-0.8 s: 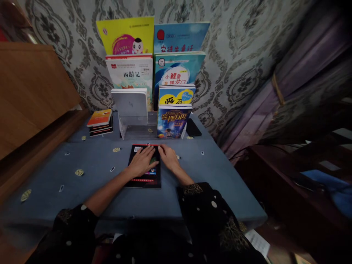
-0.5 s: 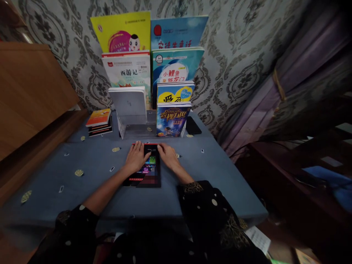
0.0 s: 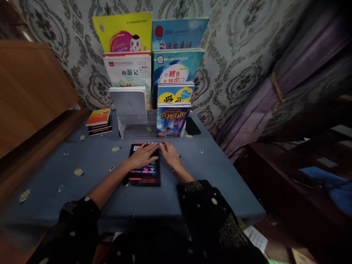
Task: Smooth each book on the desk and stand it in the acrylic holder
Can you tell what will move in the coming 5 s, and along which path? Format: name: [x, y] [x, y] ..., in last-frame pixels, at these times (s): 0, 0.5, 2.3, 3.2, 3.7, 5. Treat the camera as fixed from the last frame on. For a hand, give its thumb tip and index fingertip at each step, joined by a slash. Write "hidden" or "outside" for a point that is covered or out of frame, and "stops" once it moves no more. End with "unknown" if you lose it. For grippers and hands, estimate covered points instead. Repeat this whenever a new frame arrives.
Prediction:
red and black folk culture book: [143, 164] [143, 164] [144, 155] [148, 165] stops
left hand: [158, 158]/[159, 147] [158, 177]/[162, 163] [136, 148]/[136, 136] [131, 172]/[143, 164] [137, 154]/[140, 147] [145, 156]/[147, 145]
right hand: [160, 144]/[157, 143] [159, 144]/[156, 148] [156, 152]/[153, 144] [148, 167]/[141, 162] [142, 165]/[138, 157] [158, 149]/[153, 146]

